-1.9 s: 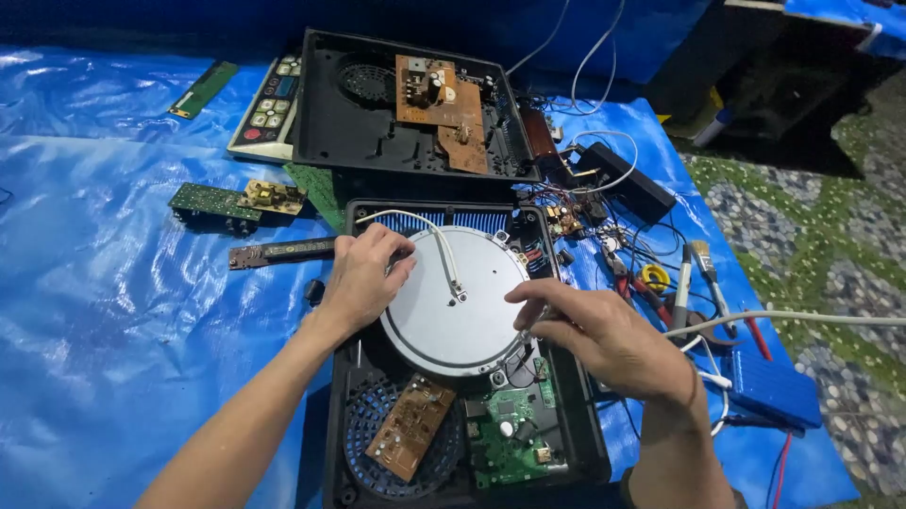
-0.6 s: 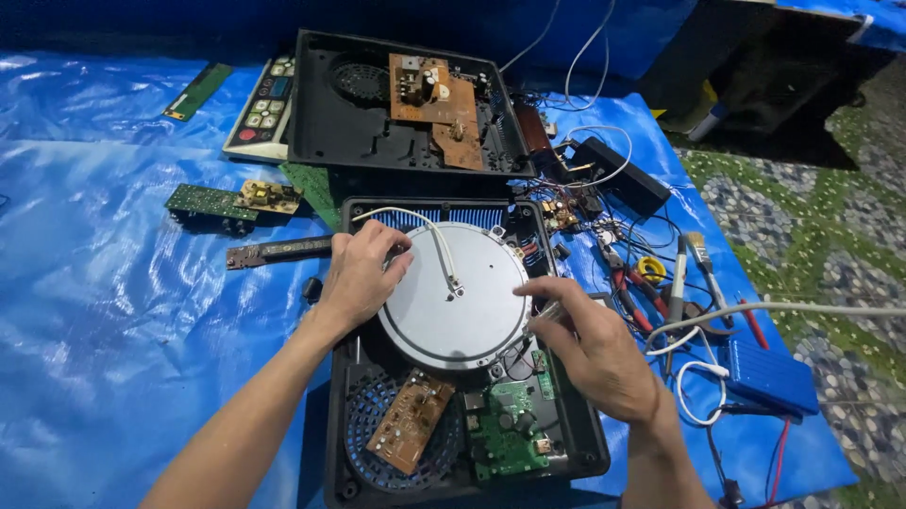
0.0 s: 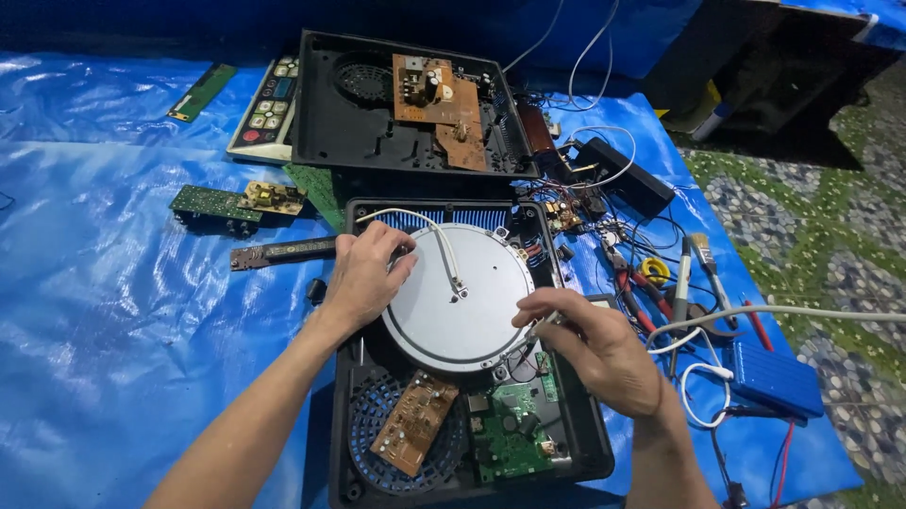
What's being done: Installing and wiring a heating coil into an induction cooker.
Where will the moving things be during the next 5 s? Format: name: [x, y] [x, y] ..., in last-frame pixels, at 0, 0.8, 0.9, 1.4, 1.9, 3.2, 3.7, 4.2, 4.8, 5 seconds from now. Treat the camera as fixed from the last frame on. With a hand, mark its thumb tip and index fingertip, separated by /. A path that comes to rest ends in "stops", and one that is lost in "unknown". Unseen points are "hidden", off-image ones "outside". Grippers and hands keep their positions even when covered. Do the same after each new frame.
right hand: [540, 331]/[515, 303] [550, 314]/[536, 291] [541, 311]/[540, 298] [556, 316]/[530, 303] [550, 324]/[527, 300] [528, 312]/[526, 310] [546, 318]/[522, 295] [528, 303]/[528, 285] [522, 312]/[527, 293] [533, 320]/[522, 293]

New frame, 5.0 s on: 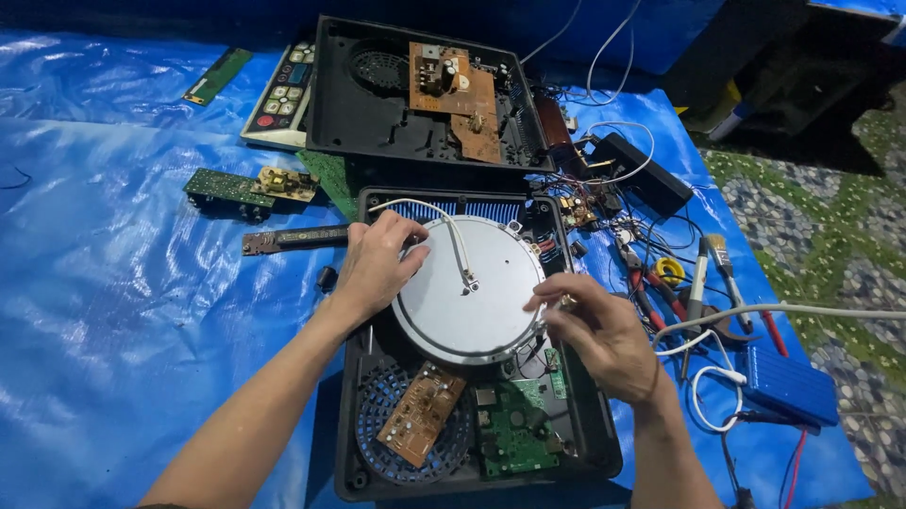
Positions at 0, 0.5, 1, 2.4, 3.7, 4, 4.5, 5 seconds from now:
small silver screwdriver: [545, 318] [549, 312] [542, 323] [563, 302] [568, 303] [567, 307] [551, 333] [540, 334]
left hand: [426, 251]/[424, 237] [426, 251]/[424, 236] [430, 247]/[428, 238] [480, 326]/[482, 325] [486, 359]/[486, 356] stops
right hand: [548, 318]/[537, 290] [539, 311]/[554, 290] [553, 318]/[538, 296] [582, 280]/[586, 270] [583, 283]/[589, 270] [586, 288]/[590, 272] [569, 310]/[565, 295] [550, 317]/[546, 300]

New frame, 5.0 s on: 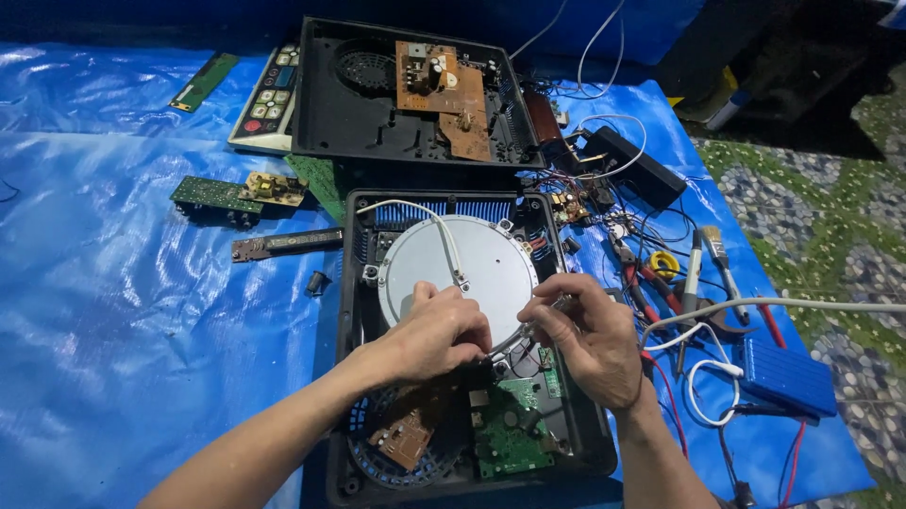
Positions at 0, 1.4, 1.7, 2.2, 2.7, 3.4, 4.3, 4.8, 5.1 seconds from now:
small silver screwdriver: [529, 328] [520, 338] [517, 341] [509, 346] [509, 347] [517, 341] [507, 349] [513, 341] [514, 345]
right hand: [539, 311]/[535, 294] [518, 344]/[517, 308] [513, 344]/[510, 310] [505, 344]/[511, 330] [518, 346]/[508, 325] [503, 356]/[520, 329] [525, 374]/[498, 334] [534, 354]/[504, 308] [505, 355]/[513, 332]

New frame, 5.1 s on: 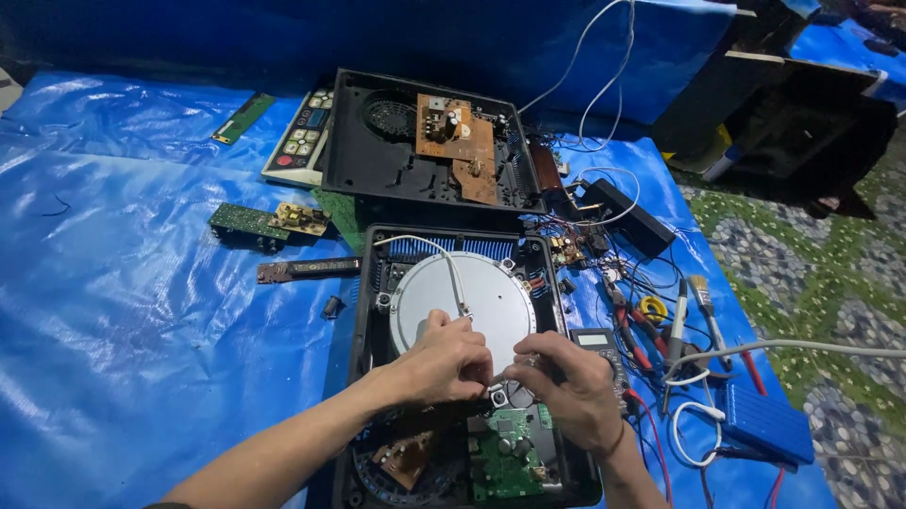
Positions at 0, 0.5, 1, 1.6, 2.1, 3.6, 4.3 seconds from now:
right hand: [506, 378]/[515, 357] [519, 373]/[508, 349] [529, 375]/[513, 350] [511, 378]/[501, 373] [517, 373]/[502, 338] [518, 374]/[503, 338] [512, 365]/[503, 354]

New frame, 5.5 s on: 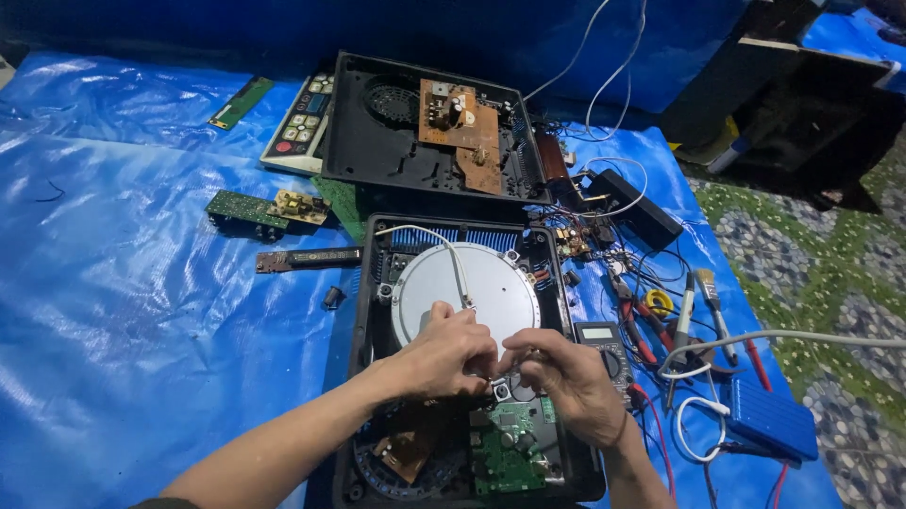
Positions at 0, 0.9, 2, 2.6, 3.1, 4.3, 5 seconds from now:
small silver screwdriver: [518, 359] [527, 360] [543, 326] [496, 284] [495, 283] [489, 287] [465, 302]
white sleeved wire with metal terminal: [446, 240] [446, 240] [446, 240] [446, 240] [446, 240] [471, 234] [467, 237]
left hand: [487, 392]/[486, 376] [488, 386]/[490, 375] [451, 310]/[458, 298] [463, 314]/[458, 292] stops
right hand: [521, 372]/[507, 344] [564, 345]/[559, 337] [585, 309]/[569, 300] [516, 254]/[514, 250] [514, 254]/[511, 252] [496, 264]/[504, 258] [501, 237]/[494, 288]

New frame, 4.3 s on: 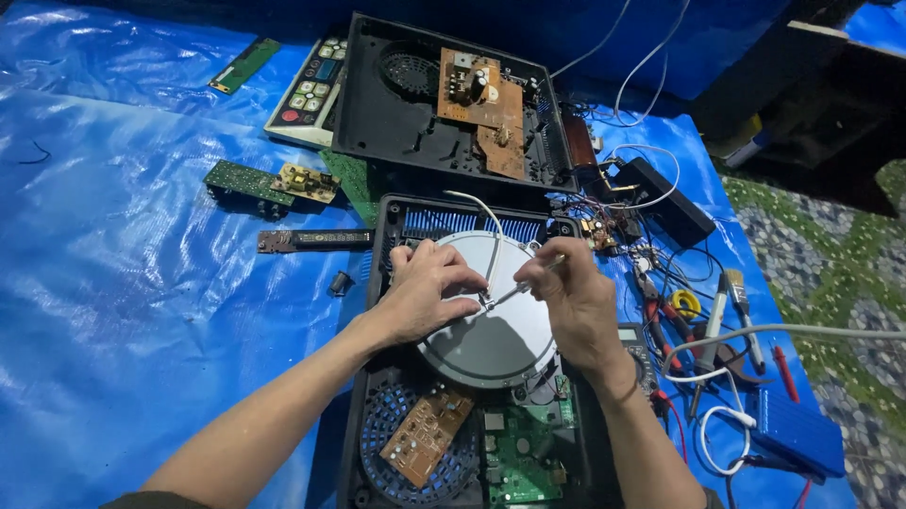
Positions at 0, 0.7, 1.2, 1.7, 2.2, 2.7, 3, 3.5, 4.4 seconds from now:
small silver screwdriver: [520, 287] [494, 303] [521, 284] [522, 284] [517, 289] [518, 286] [521, 291] [514, 293] [498, 301]
right hand: [530, 263]/[537, 256] [538, 234]/[526, 289] [550, 254]/[535, 264] [539, 266]/[532, 254] [532, 271]/[517, 268] [529, 263]/[531, 246] [535, 277]/[532, 251] [548, 256]/[527, 254] [534, 227]/[511, 257]

